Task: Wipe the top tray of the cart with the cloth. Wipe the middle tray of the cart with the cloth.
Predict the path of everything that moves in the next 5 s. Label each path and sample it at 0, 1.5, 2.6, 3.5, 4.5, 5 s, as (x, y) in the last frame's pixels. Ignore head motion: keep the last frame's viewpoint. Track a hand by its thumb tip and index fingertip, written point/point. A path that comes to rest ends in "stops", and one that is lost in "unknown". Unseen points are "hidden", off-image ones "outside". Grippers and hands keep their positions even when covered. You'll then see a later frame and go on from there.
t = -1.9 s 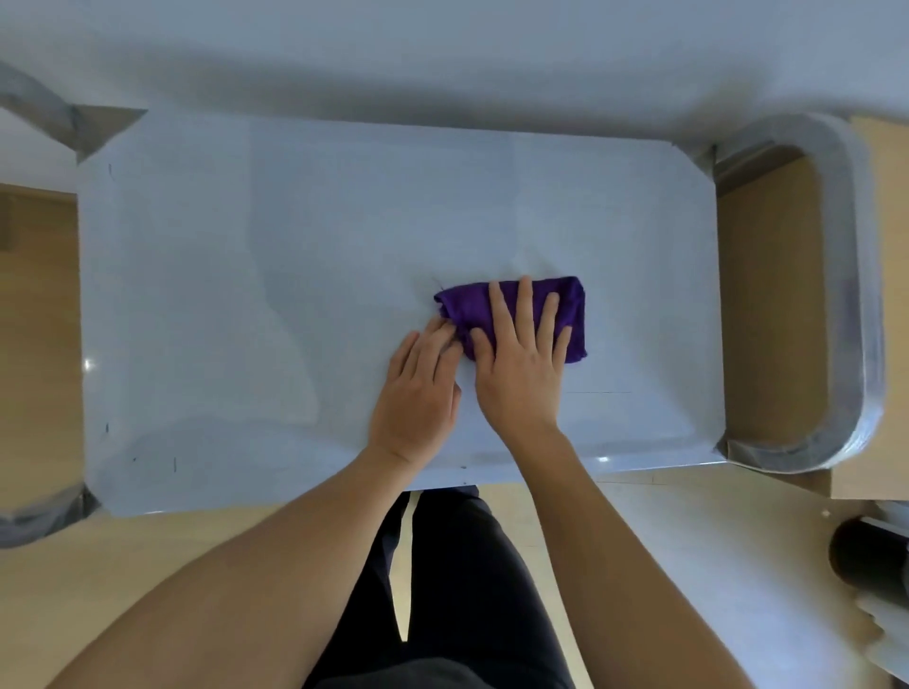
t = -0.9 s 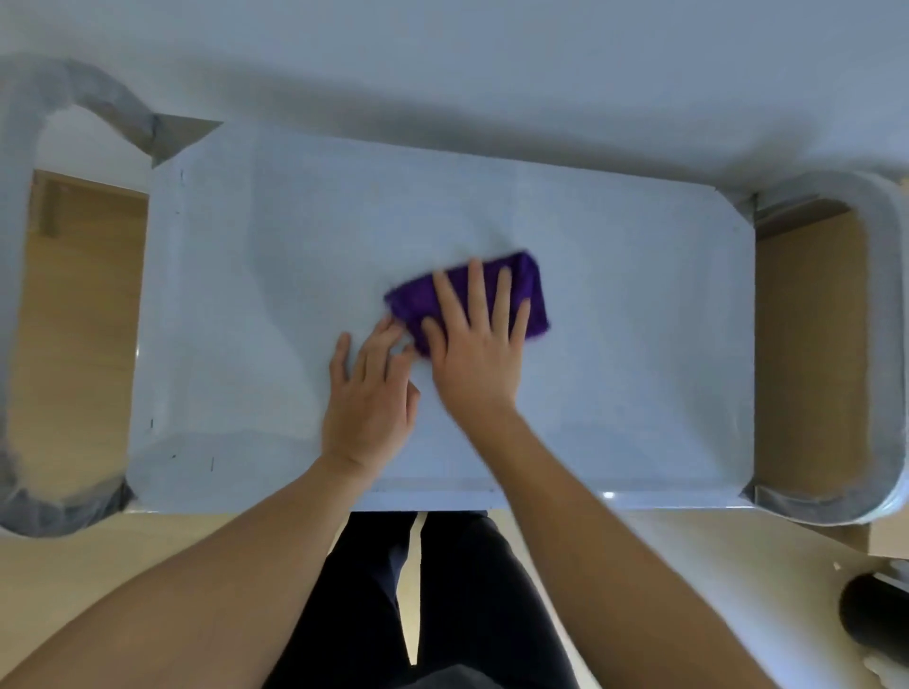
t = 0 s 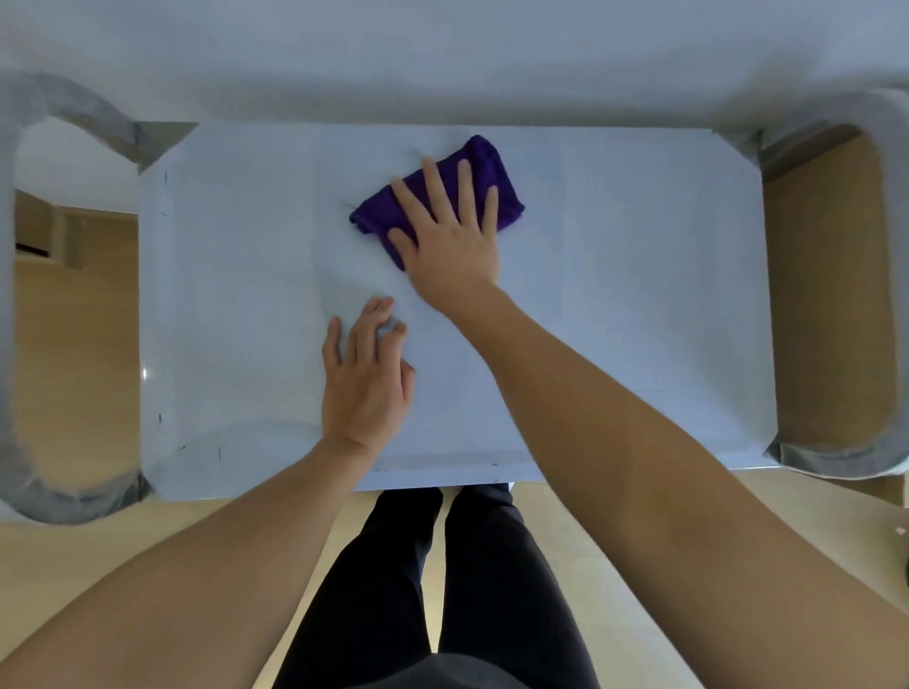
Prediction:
purple cloth: (438, 199) (339, 336) (465, 428) (479, 513) outside outside
left hand: (389, 357)/(394, 330) (235, 407)/(226, 390) (447, 439)/(403, 405) (433, 493)/(463, 455) outside outside/(247, 625)
right hand: (396, 233)/(404, 187) (312, 379)/(310, 330) (473, 449)/(488, 372) (481, 544)/(468, 500) outside outside

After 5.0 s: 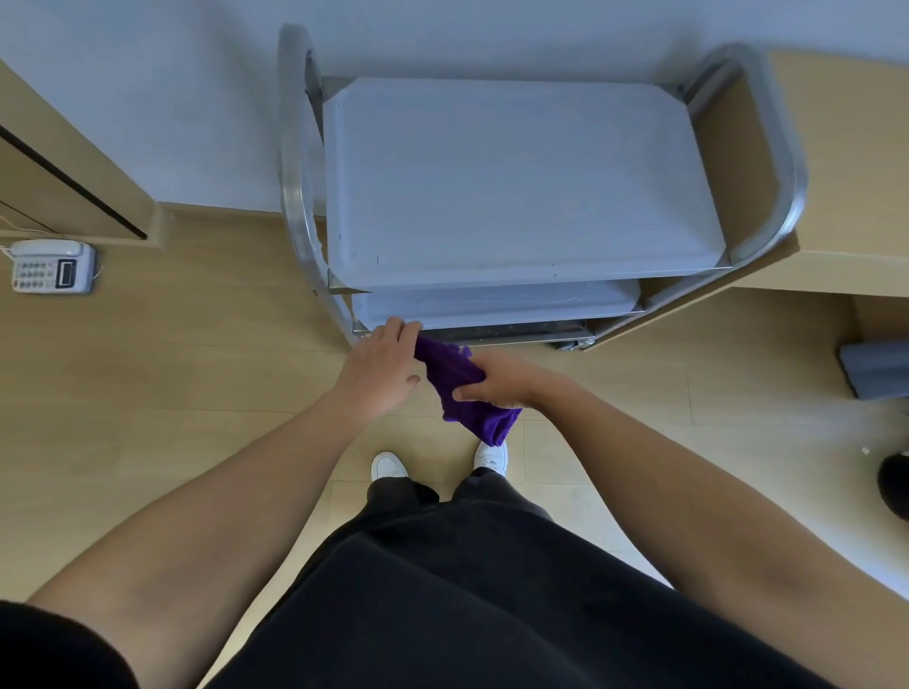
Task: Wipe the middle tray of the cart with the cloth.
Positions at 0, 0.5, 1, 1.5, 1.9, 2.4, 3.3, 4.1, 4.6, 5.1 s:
purple cloth: (462, 391) (460, 381) (451, 375) (441, 382) (466, 382) (464, 390) (466, 370) (451, 343) (424, 297) (394, 291)
left hand: (418, 376)/(416, 326) (457, 387)/(453, 366) (464, 367)/(461, 350) (459, 370)/(459, 364) (478, 398)/(474, 356) (457, 381)/(459, 372) (441, 357)/(454, 355) (425, 338)/(424, 322) (393, 320)/(383, 300) (388, 314)/(369, 293)
right hand: (456, 393)/(458, 386) (471, 381)/(479, 355) (475, 380)/(473, 351) (470, 384)/(460, 350) (489, 367)/(480, 357) (469, 390)/(477, 381) (468, 370)/(458, 346) (454, 340)/(447, 324) (427, 317)/(427, 298) (398, 300)/(390, 282)

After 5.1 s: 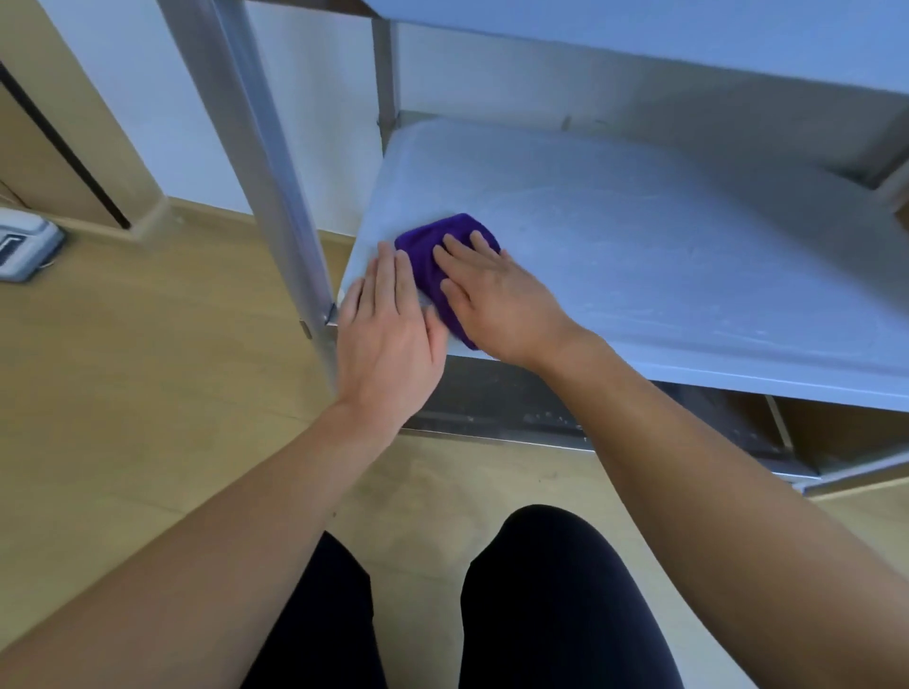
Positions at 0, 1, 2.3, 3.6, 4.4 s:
purple cloth: (445, 263) (421, 288) (480, 256) (447, 201) (427, 177)
left hand: (422, 306)/(391, 259) (384, 378)/(367, 306) (397, 321)/(377, 322) (424, 290)/(406, 271) (429, 288)/(411, 270)
right hand: (450, 279)/(441, 248) (421, 295)/(410, 260) (495, 261)/(490, 228) (447, 215)/(437, 192) (433, 188)/(421, 182)

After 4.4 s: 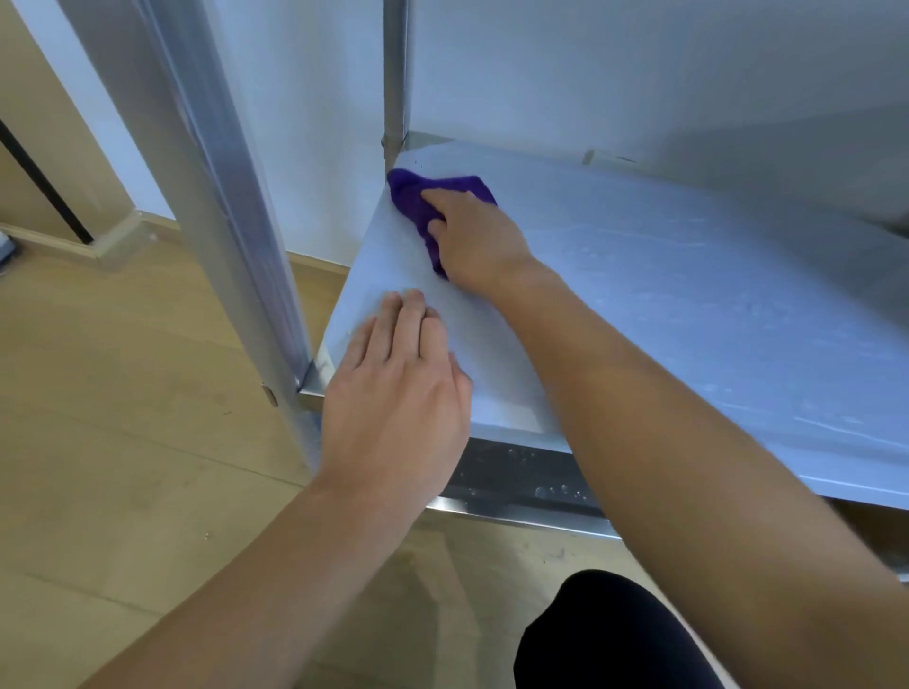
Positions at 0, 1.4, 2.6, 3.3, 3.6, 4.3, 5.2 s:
purple cloth: (438, 207) (521, 287) (570, 297) (632, 291) (575, 284) (609, 253) (495, 215)
left hand: (439, 350)/(415, 321) (499, 320)/(464, 290) (528, 340)/(509, 310) (540, 351)/(512, 335) (533, 347)/(512, 333) (536, 354)/(507, 329) (527, 351)/(504, 332)
right hand: (445, 221)/(429, 213) (538, 298)/(521, 259) (569, 320)/(553, 272) (645, 304)/(636, 264) (566, 314)/(560, 271) (614, 266)/(611, 232) (502, 230)/(490, 204)

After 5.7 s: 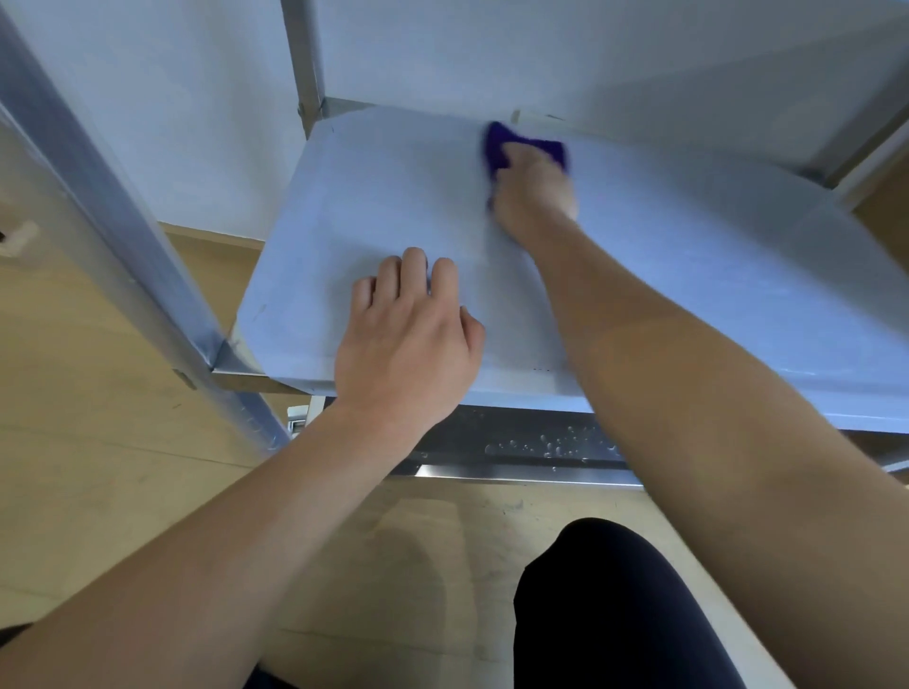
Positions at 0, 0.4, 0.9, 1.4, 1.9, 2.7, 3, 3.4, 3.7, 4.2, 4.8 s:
purple cloth: (523, 156) (560, 154) (498, 245) (598, 284) (666, 291) (745, 288) (751, 295) (825, 308) outside (886, 322) (788, 304)
left hand: (443, 311)/(425, 303) (445, 306)/(424, 292) (442, 297)/(421, 291) (432, 300)/(436, 278) (653, 354)/(635, 348) (649, 352)/(634, 346) (644, 354)/(635, 350) (675, 350)/(654, 340) (730, 367)/(704, 353) (731, 366)/(701, 357) (731, 360)/(694, 350)
right hand: (511, 177)/(508, 155) (568, 161)/(552, 146) (508, 268)/(493, 232) (617, 305)/(602, 266) (685, 319)/(667, 280) (761, 315)/(752, 276) (751, 323)/(739, 288) (842, 333)/(839, 295) outside (903, 346)/(898, 309) (800, 329)/(796, 289)

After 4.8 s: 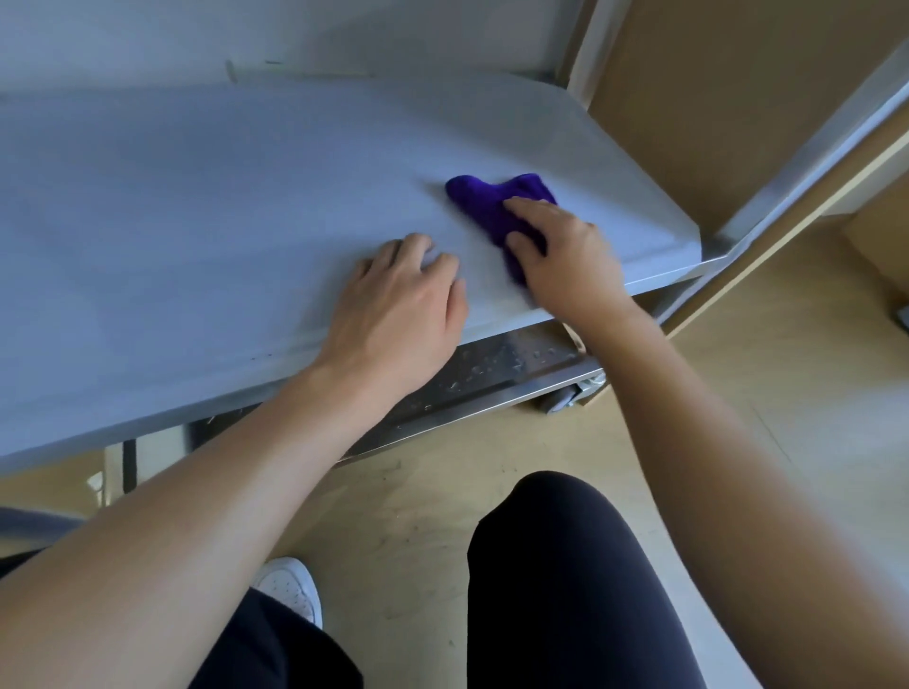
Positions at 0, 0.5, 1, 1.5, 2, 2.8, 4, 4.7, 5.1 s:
purple cloth: (504, 210) (379, 236) (452, 201) (472, 181) (384, 190) (416, 166) (494, 152) (511, 152) (341, 169)
left hand: (449, 281)/(434, 279) (334, 274)/(322, 269) (356, 256)/(341, 249) (362, 261)/(348, 252) (359, 268)/(348, 265) (364, 265)/(354, 262) (463, 260)/(449, 257) (377, 227)/(356, 220) (361, 239)/(343, 234)
right hand: (517, 231)/(509, 194) (391, 263)/(373, 226) (426, 235)/(453, 191) (497, 166)/(485, 177) (383, 219)/(371, 169) (426, 172)/(416, 148) (500, 167)/(490, 143) (525, 160)/(516, 142) (360, 188)/(338, 157)

